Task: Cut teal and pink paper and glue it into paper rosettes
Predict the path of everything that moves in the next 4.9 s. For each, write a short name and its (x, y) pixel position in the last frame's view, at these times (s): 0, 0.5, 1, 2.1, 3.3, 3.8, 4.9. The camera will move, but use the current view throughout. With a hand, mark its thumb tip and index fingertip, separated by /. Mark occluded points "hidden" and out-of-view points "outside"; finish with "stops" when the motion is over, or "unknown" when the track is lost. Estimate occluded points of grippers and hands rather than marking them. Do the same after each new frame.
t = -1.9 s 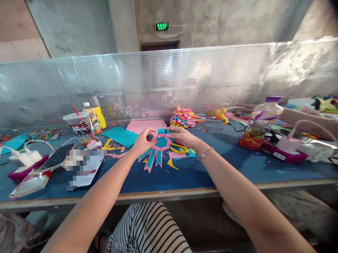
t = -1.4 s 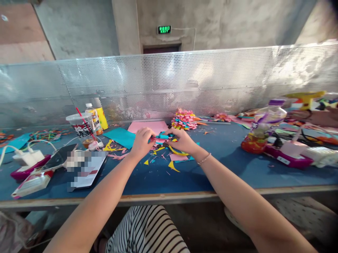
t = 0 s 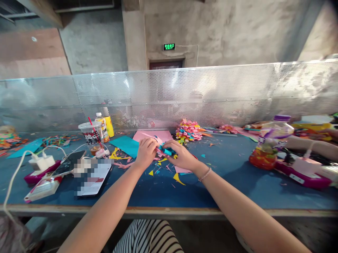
pink and teal paper rosette: (163, 151) (163, 149) (163, 147) (157, 143) (165, 150) (164, 163) (164, 163)
teal paper sheet: (126, 145) (126, 145) (126, 145) (126, 145) (124, 144) (125, 144) (137, 129)
yellow and red handled scissors: hidden hidden hidden hidden hidden (177, 151) (182, 138)
left hand: (153, 148)/(159, 148) (154, 148)/(158, 147) (156, 148)/(158, 146) (155, 141)/(151, 141) (139, 146)/(138, 143) (138, 150)/(138, 151) (132, 138)/(134, 129)
right hand: (168, 155)/(163, 150) (170, 153)/(165, 143) (170, 152)/(166, 145) (170, 144)/(169, 137) (175, 147)/(175, 143) (177, 155)/(175, 153) (183, 143)/(187, 136)

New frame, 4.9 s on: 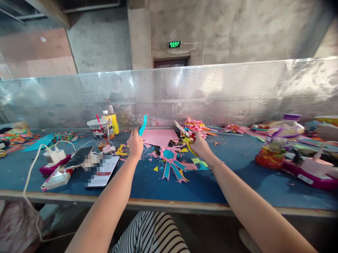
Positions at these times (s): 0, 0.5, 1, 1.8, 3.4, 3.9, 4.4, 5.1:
teal paper sheet: (143, 126) (150, 122) (152, 131) (163, 137) (156, 130) (151, 131) (148, 131) (148, 132)
yellow and red handled scissors: (186, 136) (192, 132) (194, 133) (189, 139) (190, 136) (187, 137) (186, 141) (185, 146)
left hand: (138, 134)/(139, 126) (138, 132)/(140, 126) (135, 132)/(136, 129) (144, 142)/(142, 140) (152, 135)/(150, 133) (149, 134)/(144, 132) (140, 132)/(138, 133) (140, 132)/(136, 130)
right hand: (188, 141)/(192, 134) (187, 136)/(193, 127) (185, 136)/(193, 129) (182, 140)/(186, 138) (181, 139)/(189, 135) (179, 141)/(184, 137) (181, 142)/(181, 141) (178, 147)/(180, 148)

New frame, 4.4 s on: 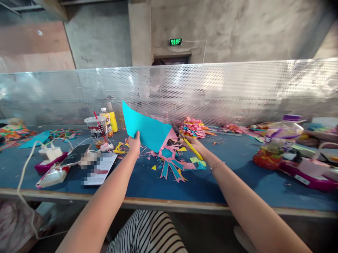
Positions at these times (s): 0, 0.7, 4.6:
teal paper sheet: (146, 130) (147, 130) (153, 133)
left hand: (138, 131)/(136, 131) (139, 130)/(135, 129) (150, 135)/(148, 132)
right hand: (179, 141)/(180, 140) (177, 147)/(179, 147) unknown

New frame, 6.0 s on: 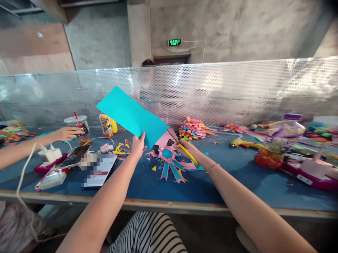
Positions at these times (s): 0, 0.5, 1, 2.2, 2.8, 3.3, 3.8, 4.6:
teal paper sheet: (132, 116) (136, 114) (136, 114) (154, 132) (152, 131) (150, 128) (148, 125) (148, 122)
left hand: (144, 132)/(143, 131) (147, 133)/(147, 131) (147, 132)/(146, 131) (151, 138)/(149, 139) (152, 138)/(148, 140) unknown
right hand: (174, 146)/(176, 147) (171, 146)/(176, 149) (171, 147)/(178, 151) (171, 144)/(175, 154) (170, 144)/(176, 156) (169, 145)/(176, 156) (170, 144)/(176, 154) (171, 142)/(174, 153)

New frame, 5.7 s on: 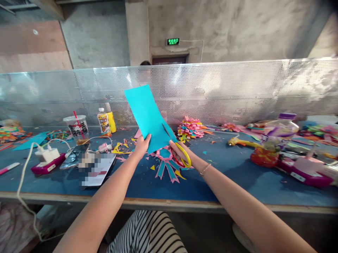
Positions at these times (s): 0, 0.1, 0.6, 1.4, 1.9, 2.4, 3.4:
teal paper sheet: (149, 120) (151, 121) (152, 120) (156, 121) (157, 122) (160, 123) (162, 125)
left hand: (151, 134)/(151, 133) (152, 134)/(152, 133) (154, 135)/(154, 133) (156, 137)/(156, 135) (156, 137)/(157, 135) (159, 139)/(160, 138) (162, 142)/(163, 140)
right hand: (170, 141)/(172, 151) (171, 140)/(174, 152) (171, 139)/(178, 154) (173, 138)/(177, 151) (174, 139)/(178, 153) (174, 136)/(175, 149) (176, 136)/(175, 150)

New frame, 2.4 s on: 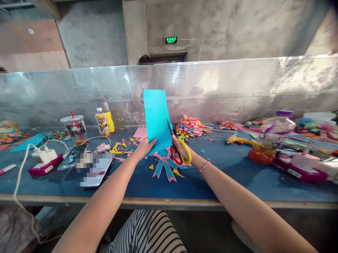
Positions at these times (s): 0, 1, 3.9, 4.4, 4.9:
teal paper sheet: (158, 122) (160, 124) (164, 142) stops
left hand: (157, 138)/(158, 137) (160, 141)/(161, 139) (160, 140)/(160, 138) (162, 144)/(163, 141) (163, 144)/(162, 146)

